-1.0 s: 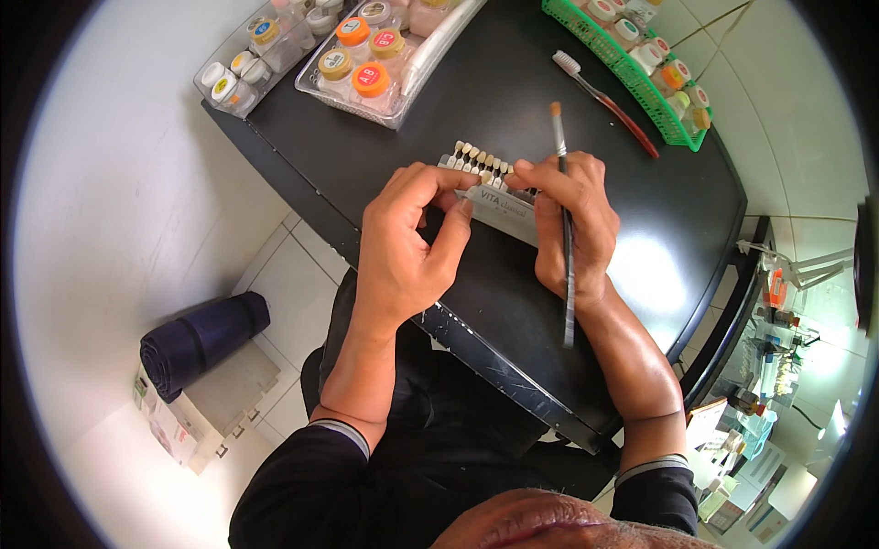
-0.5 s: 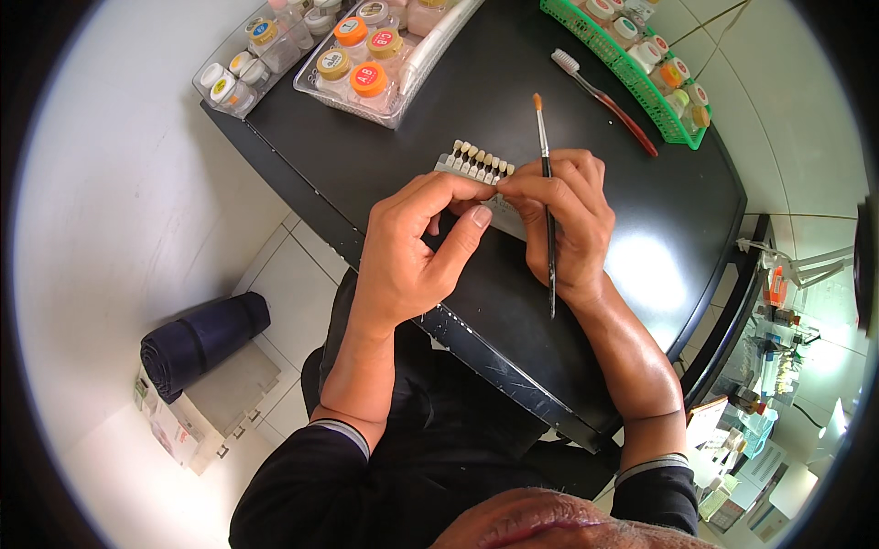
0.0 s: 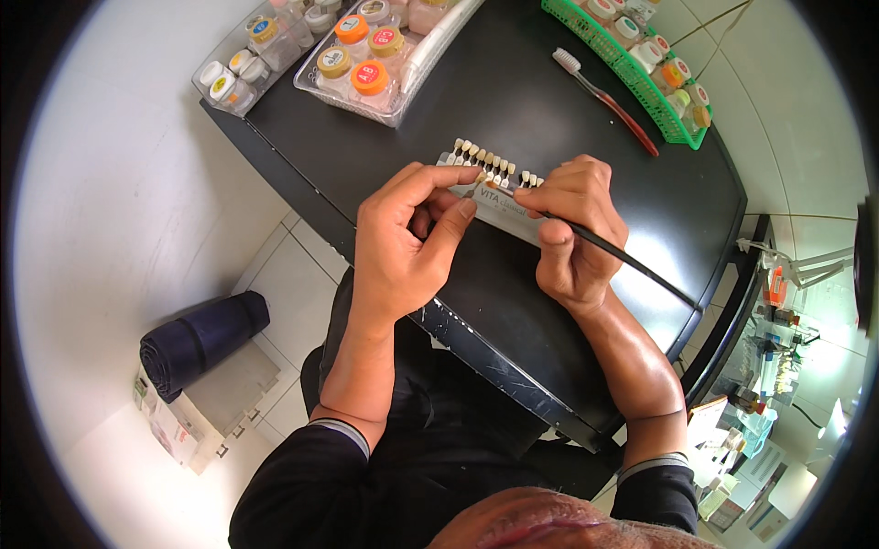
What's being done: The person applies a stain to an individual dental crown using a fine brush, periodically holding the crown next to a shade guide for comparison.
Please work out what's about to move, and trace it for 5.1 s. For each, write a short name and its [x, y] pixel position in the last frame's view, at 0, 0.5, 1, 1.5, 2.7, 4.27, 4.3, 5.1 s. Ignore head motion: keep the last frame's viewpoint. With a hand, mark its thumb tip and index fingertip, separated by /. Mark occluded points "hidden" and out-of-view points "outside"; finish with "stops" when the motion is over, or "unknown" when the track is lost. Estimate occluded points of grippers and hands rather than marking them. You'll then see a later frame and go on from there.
fine brush with black handle: [593, 239] [601, 221] [598, 218] [593, 228] [630, 161] [610, 140] stops
small dental crown: [482, 178] [481, 177] [480, 182] [479, 187] [389, 157] hidden hidden hidden
left hand: [472, 202]/[476, 178] [461, 200]/[475, 180] [460, 199]/[471, 189] [460, 205]/[473, 188] [392, 186]/[392, 170] outside outside outside
right hand: [526, 230]/[525, 191] [526, 207]/[535, 197] [529, 199]/[538, 192] [529, 199]/[537, 194] [617, 146]/[590, 141] [599, 123]/[571, 123] stops

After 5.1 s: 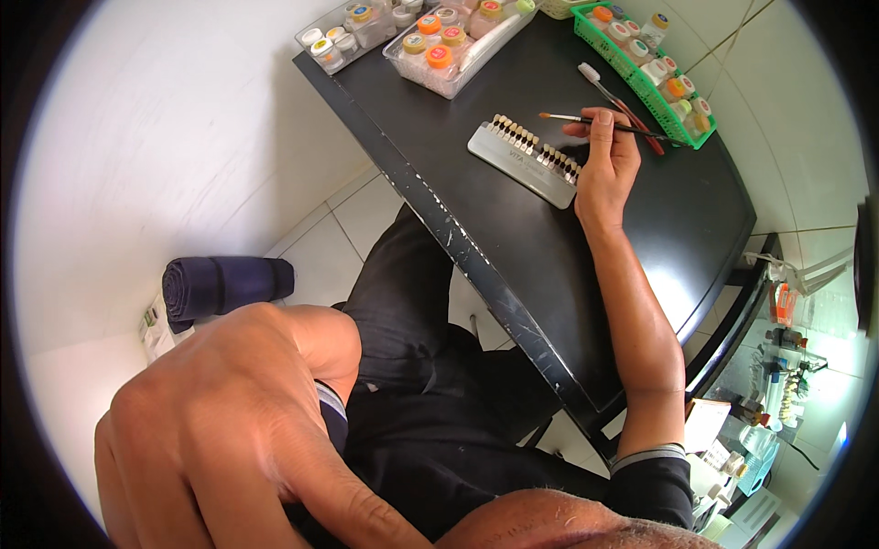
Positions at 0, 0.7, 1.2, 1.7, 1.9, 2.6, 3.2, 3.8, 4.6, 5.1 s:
fine brush with black handle: [613, 126] [609, 125] [608, 127] [609, 126] [610, 126] [613, 129] [592, 172] [592, 165] [589, 169] [584, 168]
small dental crown: hidden hidden hidden hidden hidden [461, 88] [504, 132] [505, 136] stops
left hand: [258, 522]/[227, 481] [273, 509]/[233, 465] [283, 499]/[236, 460] [346, 511]/[274, 481] [373, 511]/[289, 488] [455, 101]/[454, 105] [493, 144]/[493, 141] [494, 148]/[499, 136] [492, 152]/[498, 145] [495, 153]/[498, 145]
right hand: [603, 112]/[581, 113] [602, 112]/[581, 114] [600, 111]/[580, 115] [603, 113]/[581, 115] [604, 113]/[583, 115] [602, 115]/[582, 116] [545, 150]/[546, 145] [551, 145]/[551, 143] [549, 143]/[550, 139] [538, 149]/[540, 145]

